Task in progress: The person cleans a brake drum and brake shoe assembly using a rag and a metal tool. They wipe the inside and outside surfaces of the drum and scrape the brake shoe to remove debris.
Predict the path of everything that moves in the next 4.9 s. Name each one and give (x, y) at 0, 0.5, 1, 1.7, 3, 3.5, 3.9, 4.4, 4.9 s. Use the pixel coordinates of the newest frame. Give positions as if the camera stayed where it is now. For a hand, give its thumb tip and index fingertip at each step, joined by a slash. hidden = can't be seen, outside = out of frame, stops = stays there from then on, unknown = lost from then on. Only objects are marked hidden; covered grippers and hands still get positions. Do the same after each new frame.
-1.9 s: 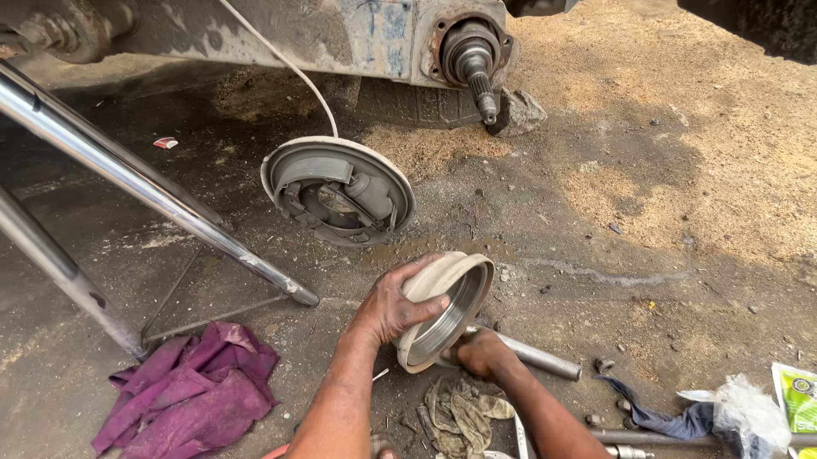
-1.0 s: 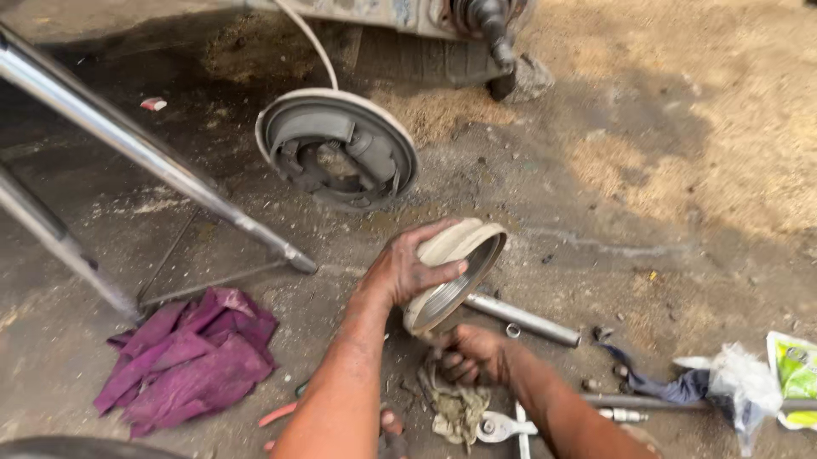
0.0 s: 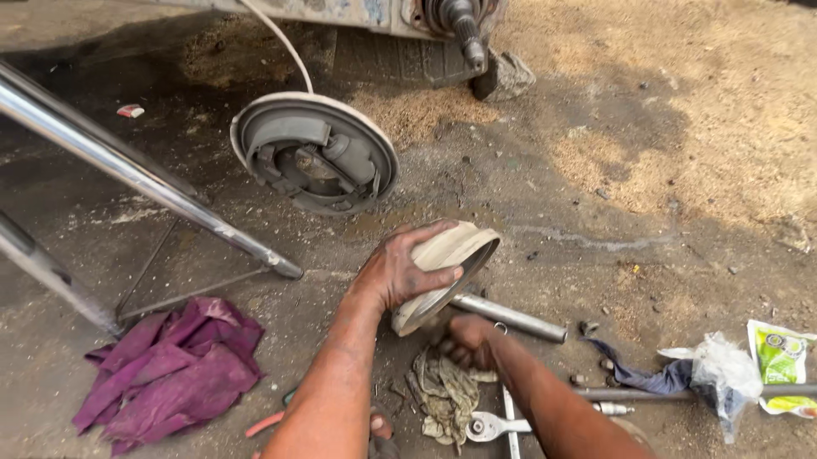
round metal brake drum: (447, 278) (443, 270) (446, 271) (452, 259) (463, 297) (419, 281) (429, 272) (427, 274) (425, 264)
flat metal scraper blade: hidden hidden hidden (447, 298) (542, 273) (486, 256) (470, 260) (463, 284) (463, 305)
left hand: (461, 286)/(451, 220) (462, 270)/(450, 211) (460, 277)/(449, 215) (460, 278)/(453, 215) (474, 361)/(515, 266) (441, 259)/(365, 193) (443, 240)/(380, 193) (442, 231)/(402, 196) (450, 232)/(405, 192)
right hand: (427, 333)/(424, 346) (421, 325)/(421, 340) (419, 318)/(415, 336) (434, 306)/(442, 332) (509, 272)/(484, 266) (493, 257)/(496, 261) (480, 265)/(480, 266) (466, 286)/(471, 292) (456, 300)/(464, 311)

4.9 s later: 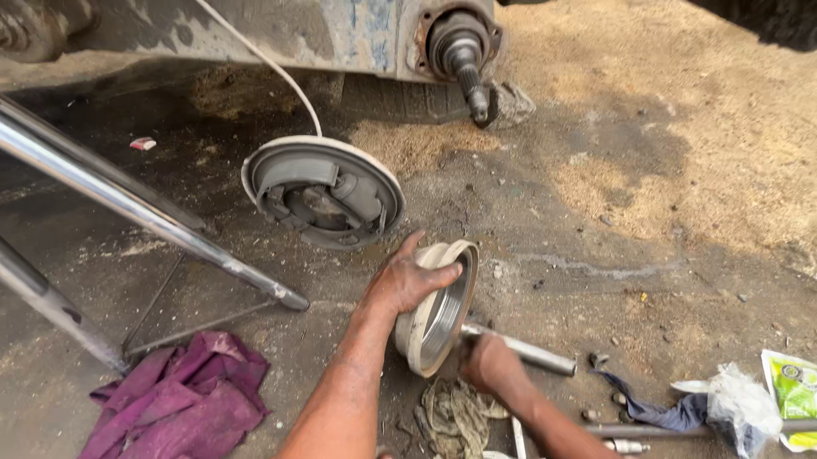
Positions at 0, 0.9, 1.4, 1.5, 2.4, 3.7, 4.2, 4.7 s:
flat metal scraper blade: (475, 346) (476, 392) (447, 331) hidden hidden hidden (469, 313) (484, 309)
dirty olive-beige rag: (456, 416) (457, 420) (435, 391) (471, 385) (494, 271) (452, 385) outside outside
left hand: (462, 276)/(416, 233) (453, 275)/(414, 242) (479, 284)/(435, 237) (476, 284)/(431, 238) (481, 289)/(435, 241) (440, 255)/(410, 242) (461, 242)/(425, 233) (465, 243)/(416, 234)
right hand: (468, 340)/(476, 350) (476, 417)/(474, 389) (455, 350)/(450, 350) (474, 356)/(466, 359) (478, 281)/(493, 265) (427, 423)/(415, 408) (476, 322)/(481, 316) (447, 359)/(450, 355)

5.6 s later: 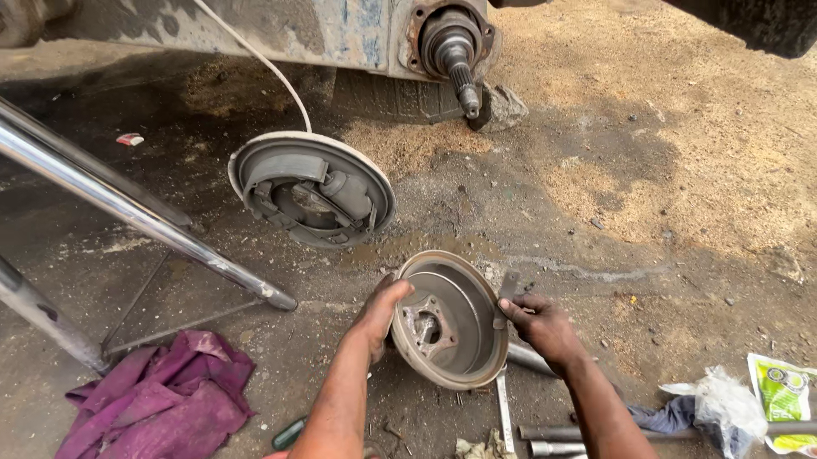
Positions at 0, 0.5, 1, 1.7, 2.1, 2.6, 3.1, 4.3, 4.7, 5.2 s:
round metal brake drum: (449, 319) (461, 326) (466, 323) (459, 310) (458, 312) (460, 308) (457, 303) stops
flat metal scraper blade: (506, 296) (526, 302) (506, 331) (518, 303) (497, 323) (467, 322) (530, 281) (487, 305) (500, 275) (503, 289)
left hand: (410, 278)/(412, 264) (413, 310)/(409, 265) (414, 304)/(412, 259) (416, 308)/(402, 265) (413, 307)/(402, 269) (414, 310)/(399, 270) (431, 297)/(382, 264) (429, 298)/(394, 265) (422, 299)/(392, 266) (420, 301)/(392, 268)
right hand: (508, 300)/(504, 309) (521, 322)/(524, 300) (496, 327)/(501, 326) (498, 320)/(503, 319) (492, 323)/(493, 311) (484, 333)/(481, 319) (523, 294)/(526, 286) (484, 311)/(493, 319) (496, 298)/(503, 307) (492, 303)/(498, 298)

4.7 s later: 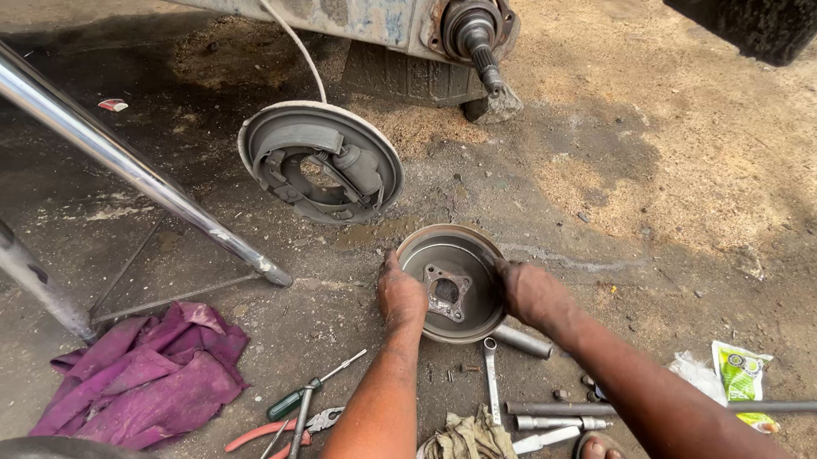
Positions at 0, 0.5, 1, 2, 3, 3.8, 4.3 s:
flat metal scraper blade: (495, 265) (498, 278) (500, 263) (505, 284) (498, 290) (519, 275) (527, 279)
right hand: (490, 286)/(496, 296) (487, 291)/(492, 287) (490, 286)/(494, 297) (492, 295)/(497, 302) (493, 300)/(493, 304) (510, 304)/(516, 307) (508, 294)/(509, 293)

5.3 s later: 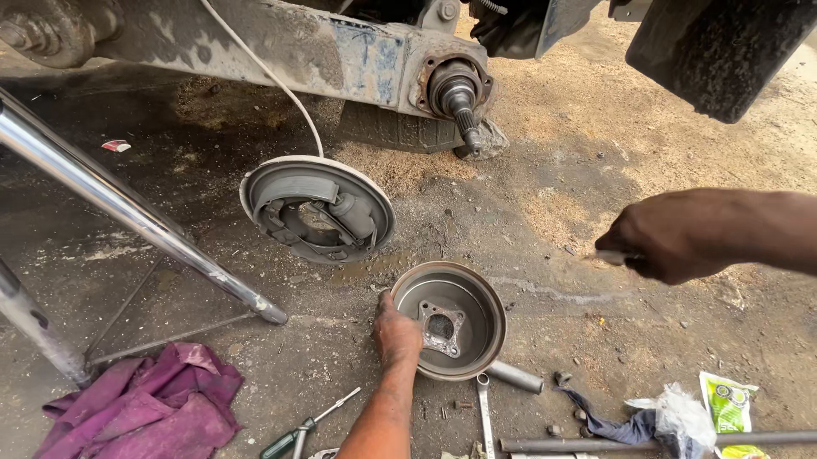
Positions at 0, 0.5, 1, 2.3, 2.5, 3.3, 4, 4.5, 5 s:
round metal brake drum: (447, 320) (447, 324) (457, 318) (433, 332) (441, 321) (439, 315) (437, 316) (440, 315) (433, 328)
flat metal scraper blade: (615, 256) (517, 314) (514, 324) (496, 317) (511, 327) (508, 310) (507, 331) (521, 306) (506, 302)
left hand: (416, 322)/(383, 292) (402, 328)/(381, 303) (424, 324)/(374, 295) (465, 406)/(454, 400) (456, 402)/(450, 380) (472, 398)/(457, 383) (497, 376)/(472, 365) (499, 386)/(477, 377) (469, 399)/(442, 386)
right hand: (627, 259)/(642, 268) (507, 337)/(515, 338) (511, 336)/(510, 331) (500, 333)/(500, 332) (495, 344)/(493, 346) (500, 338)/(494, 336) (496, 329)/(492, 327) (506, 330)/(504, 331) (496, 313)/(493, 316)

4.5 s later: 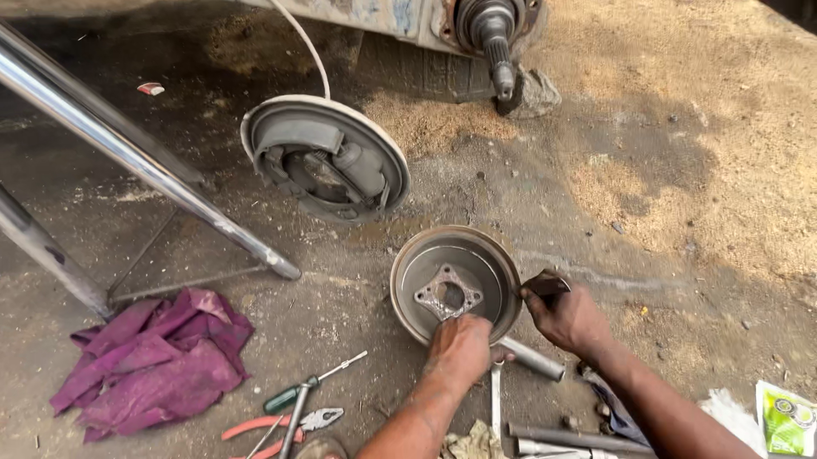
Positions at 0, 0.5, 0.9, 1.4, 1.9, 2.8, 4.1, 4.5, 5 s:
round metal brake drum: (456, 288) (448, 301) (448, 296) (452, 308) (449, 297) (449, 302) (463, 308) (468, 303) (443, 293)
flat metal scraper blade: (544, 287) (528, 281) (530, 284) (521, 318) (523, 301) (516, 314) (515, 373) (544, 345) (504, 385)
left hand: (510, 367)/(488, 355) (478, 376)/(452, 360) (487, 382)/(457, 364) (489, 382)/(461, 361) (487, 385)/(462, 362) (487, 386)/(460, 359) (474, 364)/(463, 356) (495, 378)/(491, 332) (482, 446)/(476, 439)
right hand: (524, 310)/(523, 311) (516, 291)/(513, 294) (516, 304)/(514, 302) (517, 317)/(519, 325) (513, 318)/(507, 319) (508, 309)/(502, 314) (514, 350)/(504, 333) (516, 353)/(512, 346) (528, 429)/(523, 386)

